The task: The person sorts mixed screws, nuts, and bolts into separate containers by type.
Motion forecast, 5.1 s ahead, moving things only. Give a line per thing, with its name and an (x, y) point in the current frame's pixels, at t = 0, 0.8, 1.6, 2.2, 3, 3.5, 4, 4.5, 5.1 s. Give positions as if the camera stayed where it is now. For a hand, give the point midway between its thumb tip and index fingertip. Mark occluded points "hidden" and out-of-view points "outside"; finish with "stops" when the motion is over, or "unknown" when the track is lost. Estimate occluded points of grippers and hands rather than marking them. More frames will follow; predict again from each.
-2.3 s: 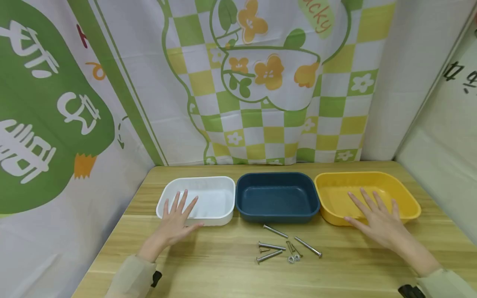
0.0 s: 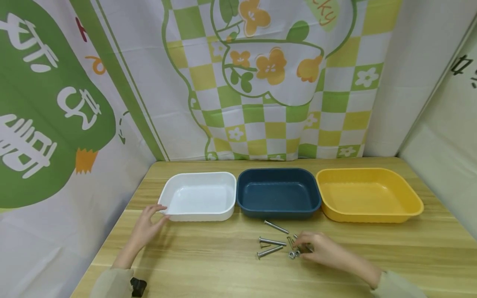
small silver hex nut: (297, 253) (298, 254) (296, 253) (288, 241) (266, 226) (253, 219) (242, 212) (232, 206) (226, 203)
right hand: (298, 250) (298, 253) (298, 252) (288, 241) (267, 227) (255, 219) (243, 212) (236, 207) (229, 203)

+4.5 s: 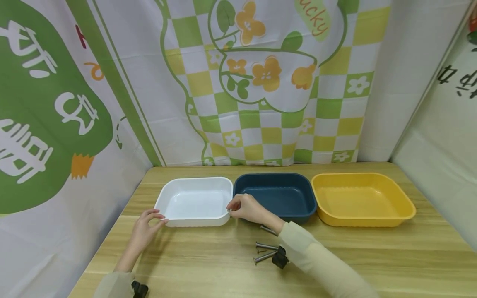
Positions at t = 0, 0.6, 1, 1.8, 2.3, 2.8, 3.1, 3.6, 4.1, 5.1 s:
small silver hex nut: (229, 210) (222, 207) (206, 199) stops
right hand: (232, 211) (225, 207) (224, 205) (231, 209) (238, 213) (245, 222) (250, 230) (262, 240) (271, 246) (287, 256)

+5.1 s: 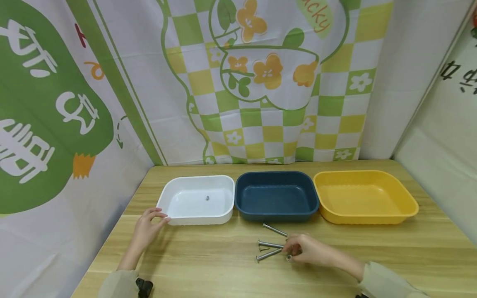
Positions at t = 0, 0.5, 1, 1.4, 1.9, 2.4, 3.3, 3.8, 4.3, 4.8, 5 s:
larger silver hex nut: (288, 257) (288, 257) (289, 258) (290, 258) (290, 258) (288, 259) (280, 248) (274, 240) (265, 235) (257, 229) (254, 226)
right hand: (289, 254) (291, 255) (291, 257) (290, 257) (290, 257) (289, 257) (283, 247) (277, 240) (268, 234) (260, 228) (257, 226)

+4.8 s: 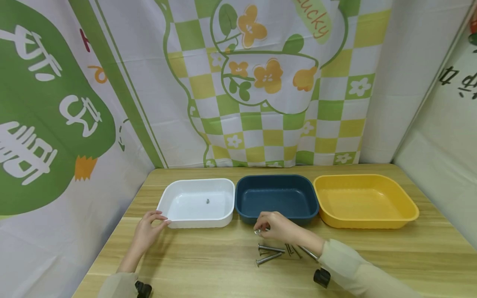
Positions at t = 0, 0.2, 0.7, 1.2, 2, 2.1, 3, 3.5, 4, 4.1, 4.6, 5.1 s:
larger silver hex nut: (257, 232) (253, 229) (245, 222) (236, 218) (228, 214) (228, 213) (225, 210) (220, 217) stops
left hand: (172, 220) (172, 220) (172, 220) (172, 220) (172, 220) (172, 220) (172, 220) (172, 220) (174, 219) (175, 218) (187, 213) (203, 208)
right hand: (260, 231) (257, 229) (247, 222) (240, 217) (230, 213) (229, 212) (227, 211) (228, 211) (235, 214) (237, 215) (248, 219) (260, 225)

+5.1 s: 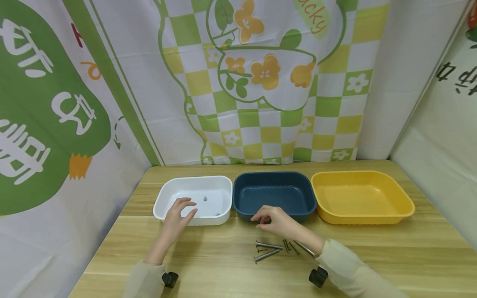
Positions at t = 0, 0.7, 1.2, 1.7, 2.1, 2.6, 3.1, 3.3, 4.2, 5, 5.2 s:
long silver bolt: (304, 248) (304, 248) (304, 248) (304, 248) (304, 248) (303, 246) (303, 245) (303, 245) (304, 243) (296, 232) (295, 230)
left hand: (200, 207) (227, 205) (243, 207) (251, 211) stops
right hand: (257, 223) (279, 231) (292, 234) (301, 241) (304, 244) (305, 246) (304, 246) (304, 245) (305, 242) (298, 230) (298, 228)

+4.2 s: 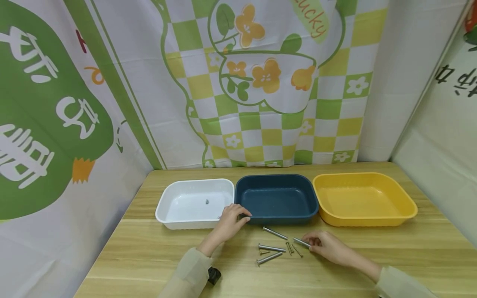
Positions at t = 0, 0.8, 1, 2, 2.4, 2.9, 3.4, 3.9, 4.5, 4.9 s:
long silver bolt: (306, 245) (298, 234) (297, 232) (292, 208) (289, 202) (287, 200) (286, 199) (281, 212) stops
right hand: (307, 244) (301, 232) (300, 230) (294, 208) (292, 201) (289, 199) (286, 199) (287, 197) (287, 198) (286, 203)

